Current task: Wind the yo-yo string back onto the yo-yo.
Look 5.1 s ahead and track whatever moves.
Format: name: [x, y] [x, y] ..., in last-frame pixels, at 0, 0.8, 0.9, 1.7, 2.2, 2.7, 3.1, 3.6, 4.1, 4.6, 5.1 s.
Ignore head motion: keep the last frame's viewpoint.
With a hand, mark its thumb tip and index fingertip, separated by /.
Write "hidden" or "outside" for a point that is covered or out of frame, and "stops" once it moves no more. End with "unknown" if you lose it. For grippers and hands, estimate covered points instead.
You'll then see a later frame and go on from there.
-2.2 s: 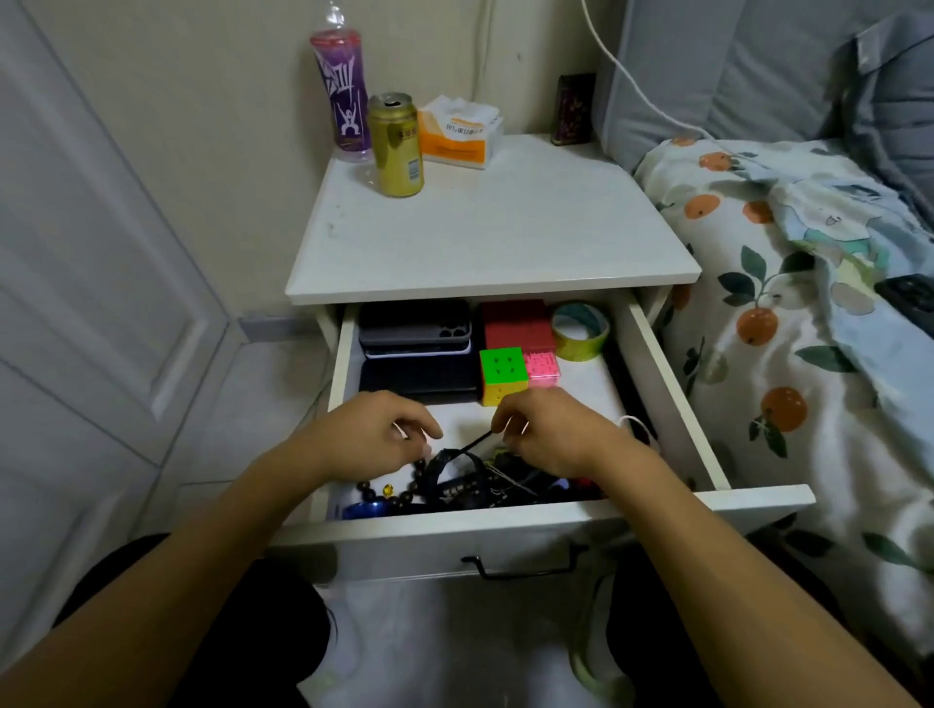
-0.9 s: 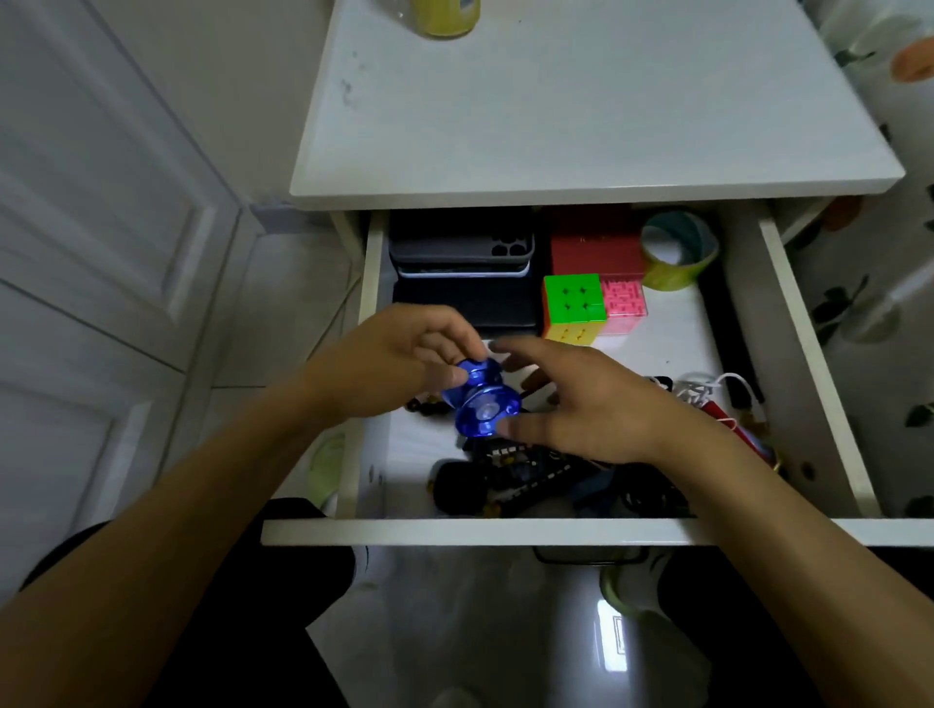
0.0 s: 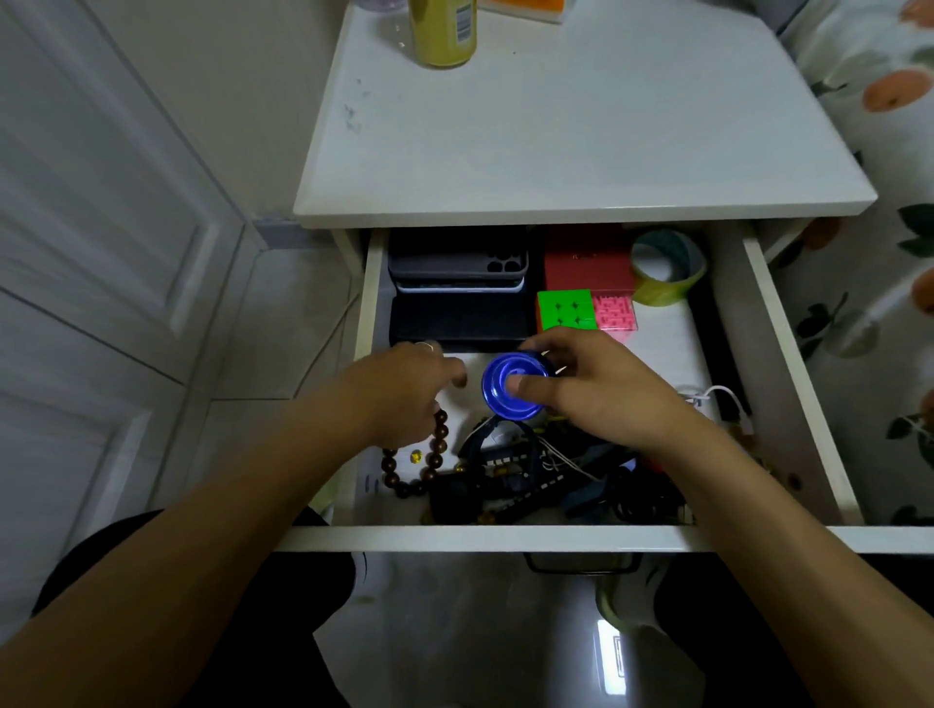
blue metal yo-yo: [515, 385] [562, 343] [569, 337] [276, 428] [19, 418] outside [10, 259] [197, 393] [139, 245] [147, 269] [86, 213]
left hand: [432, 404]/[464, 380] [516, 338]/[540, 287] [531, 320]/[545, 278] [267, 335]/[307, 364] [34, 149]/[79, 265] [260, 129]/[325, 177] outside [375, 122]/[403, 139] [122, 159]/[131, 146] [132, 61]/[150, 87] [84, 85]/[100, 103]
right hand: [505, 378]/[514, 356] [551, 346]/[558, 300] [555, 342]/[566, 290] [499, 325]/[488, 376] [361, 273]/[378, 343] outside/[267, 94] [422, 215]/[430, 295] [311, 17]/[325, 105] [423, 55]/[419, 138] unknown

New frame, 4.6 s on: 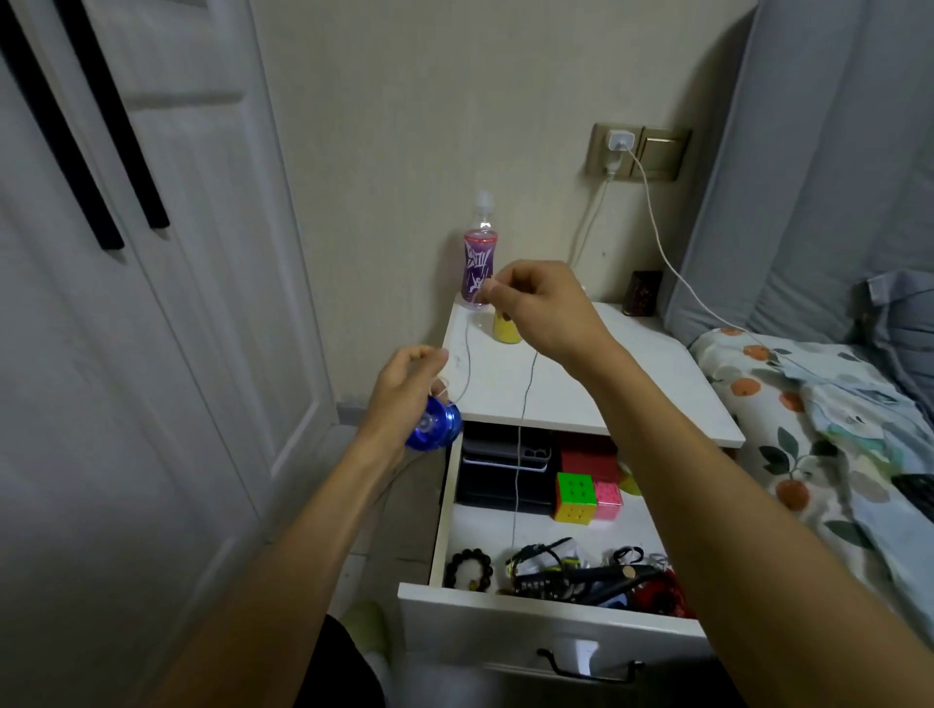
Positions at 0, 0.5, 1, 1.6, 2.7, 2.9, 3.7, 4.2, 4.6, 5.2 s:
blue metal yo-yo: [433, 423] [400, 400] [420, 452] [459, 662] [495, 623] [503, 637] [555, 636] [609, 568] [601, 591] [574, 566]
left hand: [441, 360]/[441, 366] [406, 358]/[411, 365] [435, 387]/[446, 409] [527, 574]/[519, 620] [535, 569]/[544, 586] [557, 589]/[561, 563] [572, 578]/[574, 572] [545, 583]/[554, 583] [566, 591]/[575, 558] [541, 551]/[558, 547]
right hand: [487, 282]/[485, 304] [496, 342]/[507, 367] [517, 325]/[516, 353] [621, 635]/[622, 670] [543, 589]/[541, 578] [563, 581]/[562, 580] [552, 661]/[557, 619] [602, 600]/[613, 552] [594, 630]/[601, 575] [604, 623]/[590, 639]

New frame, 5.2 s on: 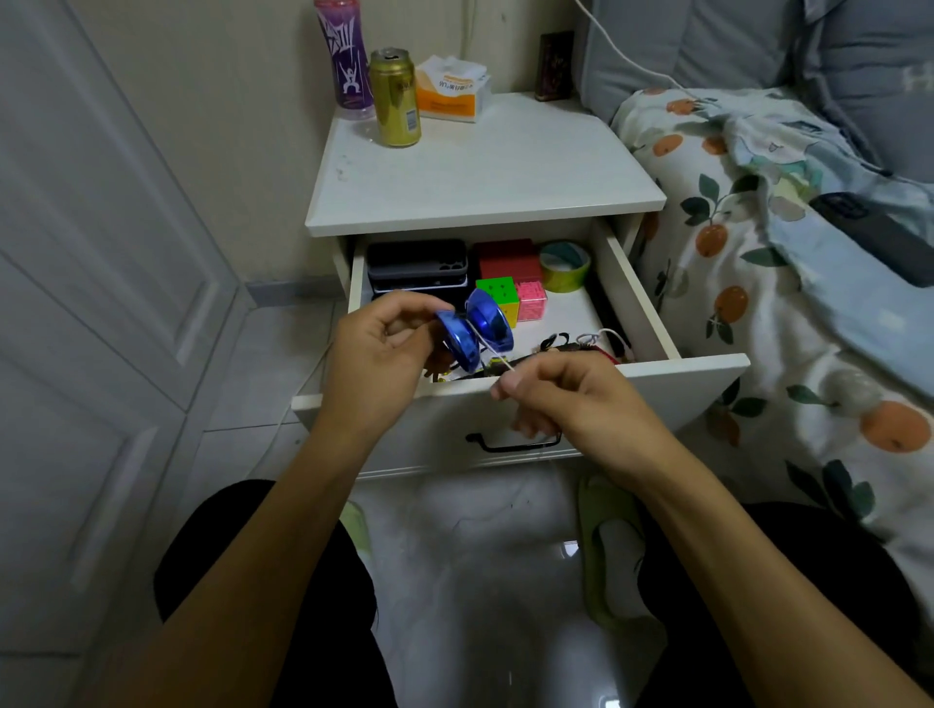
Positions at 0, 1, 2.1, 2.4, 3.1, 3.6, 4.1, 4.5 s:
blue metal yo-yo: [473, 330] [529, 342] [485, 354] [508, 400] [514, 395] [505, 382] [498, 328] [465, 275]
left hand: [436, 324]/[450, 311] [493, 331]/[511, 316] [450, 330]/[477, 319] [474, 362]/[506, 358] [481, 360]/[508, 353] [473, 352]/[502, 344] [462, 302]/[487, 294] [433, 257]/[455, 242]
right hand: [507, 373]/[493, 392] [531, 379]/[518, 356] [544, 396]/[532, 417] [591, 326]/[571, 340] [557, 352]/[550, 363] [533, 391]/[533, 411] [524, 320]/[521, 348] [475, 311]/[475, 340]

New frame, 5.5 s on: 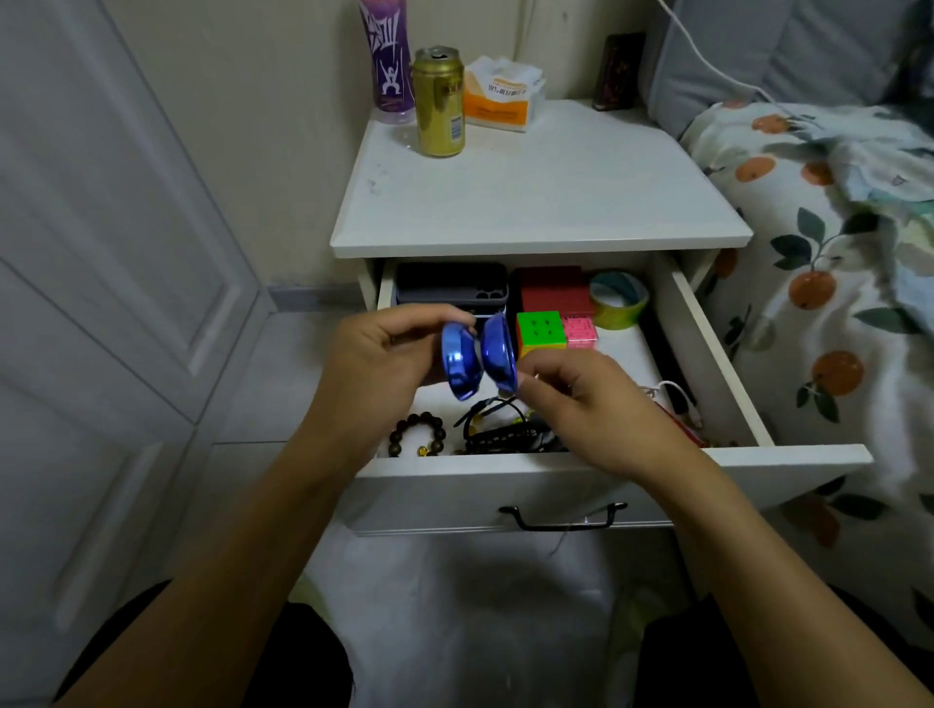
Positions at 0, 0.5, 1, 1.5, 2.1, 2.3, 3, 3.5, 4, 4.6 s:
blue metal yo-yo: [479, 358] [485, 359] [491, 361] [500, 362] [495, 387] [507, 381] [492, 393] [508, 397] [504, 393] [497, 355]
left hand: [447, 334]/[469, 316] [452, 341]/[478, 325] [462, 343]/[488, 329] [468, 346]/[498, 334] [464, 349]/[494, 347] [480, 352]/[511, 343] [463, 352]/[494, 354] [472, 362]/[508, 364] [464, 360]/[498, 355] [483, 379]/[504, 349]
right hand: [505, 378]/[508, 409] [520, 386]/[523, 412] [518, 406]/[519, 431] [525, 395]/[531, 425] [526, 393]/[517, 418] [553, 363]/[545, 386] [522, 399]/[520, 420] [551, 358]/[545, 378] [531, 385]/[534, 398] [542, 346]/[537, 366]

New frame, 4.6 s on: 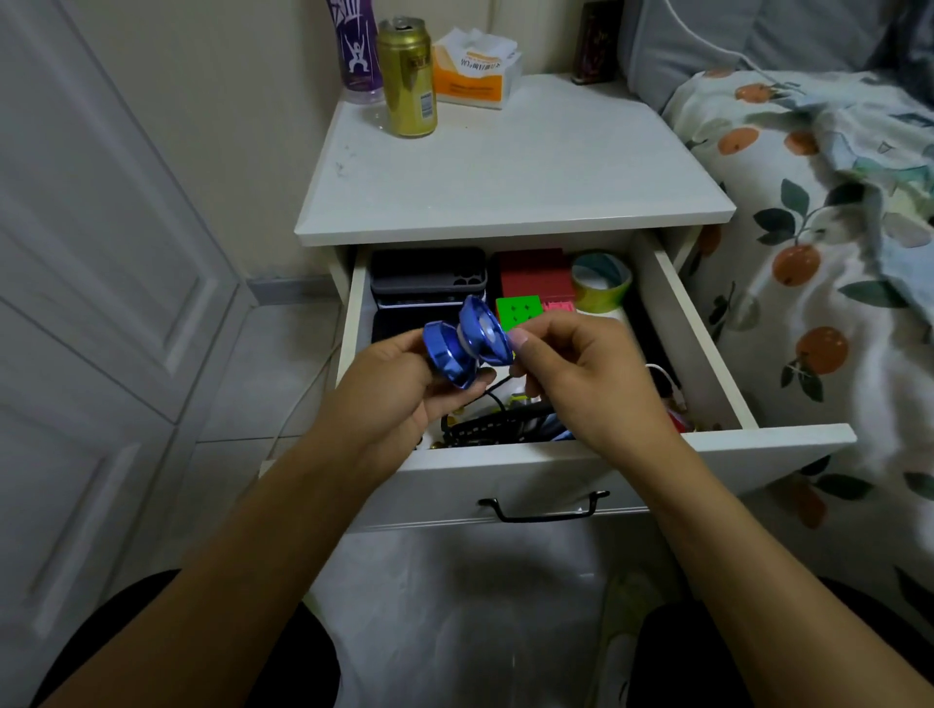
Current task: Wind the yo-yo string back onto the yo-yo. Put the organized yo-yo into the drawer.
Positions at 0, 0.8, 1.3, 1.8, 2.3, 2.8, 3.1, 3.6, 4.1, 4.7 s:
blue metal yo-yo: [467, 342] [479, 367] [475, 340] [489, 331] [466, 323] [447, 326] [473, 350] [425, 354] [393, 357] [393, 357]
dark brown bead bracelet: [389, 434] [389, 434] [389, 434] [389, 434] [389, 434] [389, 434] [389, 434] [389, 434] [413, 422] [489, 310]
left hand: [454, 368]/[474, 335] [440, 365]/[450, 364] [448, 337]/[453, 345] [447, 349]/[461, 324] [459, 339]/[444, 312] [410, 300]/[429, 329] [465, 310]/[468, 325] [407, 342]/[417, 338] [390, 407]/[419, 391] [443, 306]/[443, 303]
right hand: [512, 331]/[507, 353] [521, 334]/[510, 340] [498, 360]/[499, 326] [511, 337]/[510, 305] [497, 339]/[494, 308] [466, 368]/[458, 369] [499, 344]/[504, 350] [482, 345]/[482, 349] [485, 387]/[471, 362] [481, 319]/[463, 340]

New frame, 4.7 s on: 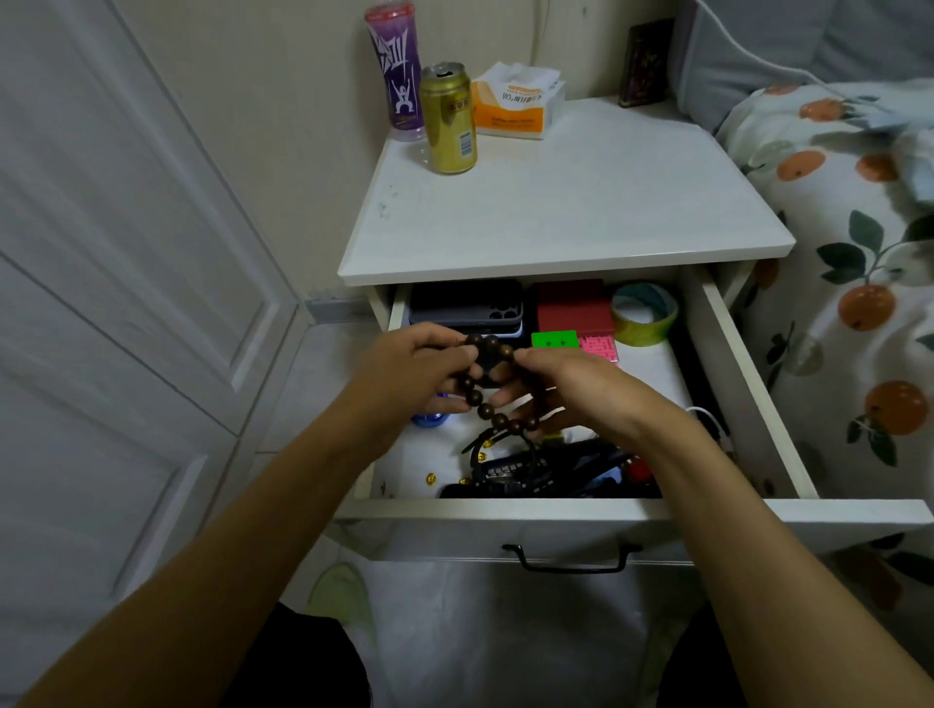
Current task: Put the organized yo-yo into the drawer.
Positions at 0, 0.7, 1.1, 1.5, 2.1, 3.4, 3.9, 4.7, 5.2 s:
dark brown bead bracelet: [498, 382] [619, 328] [591, 306] [597, 305] [576, 303] stops
black wristwatch: hidden [520, 452] [520, 452] [520, 452] [520, 452] [573, 376] [717, 342] [700, 299] [677, 296]
left hand: [472, 350]/[472, 346] [589, 329]/[590, 313] [574, 312]/[568, 296] [565, 349]/[591, 311] [561, 423]/[569, 392] [556, 356]/[566, 352] [686, 357]/[708, 325] [649, 314]/[653, 300] [639, 306]/[642, 292]
right hand: [511, 362]/[492, 382] [646, 343]/[644, 336] [640, 335]/[644, 318] [662, 335]/[649, 321] [647, 385]/[623, 375] [582, 345]/[581, 360] [729, 302]/[733, 321] [714, 333]/[710, 317] [727, 337]/[727, 318]

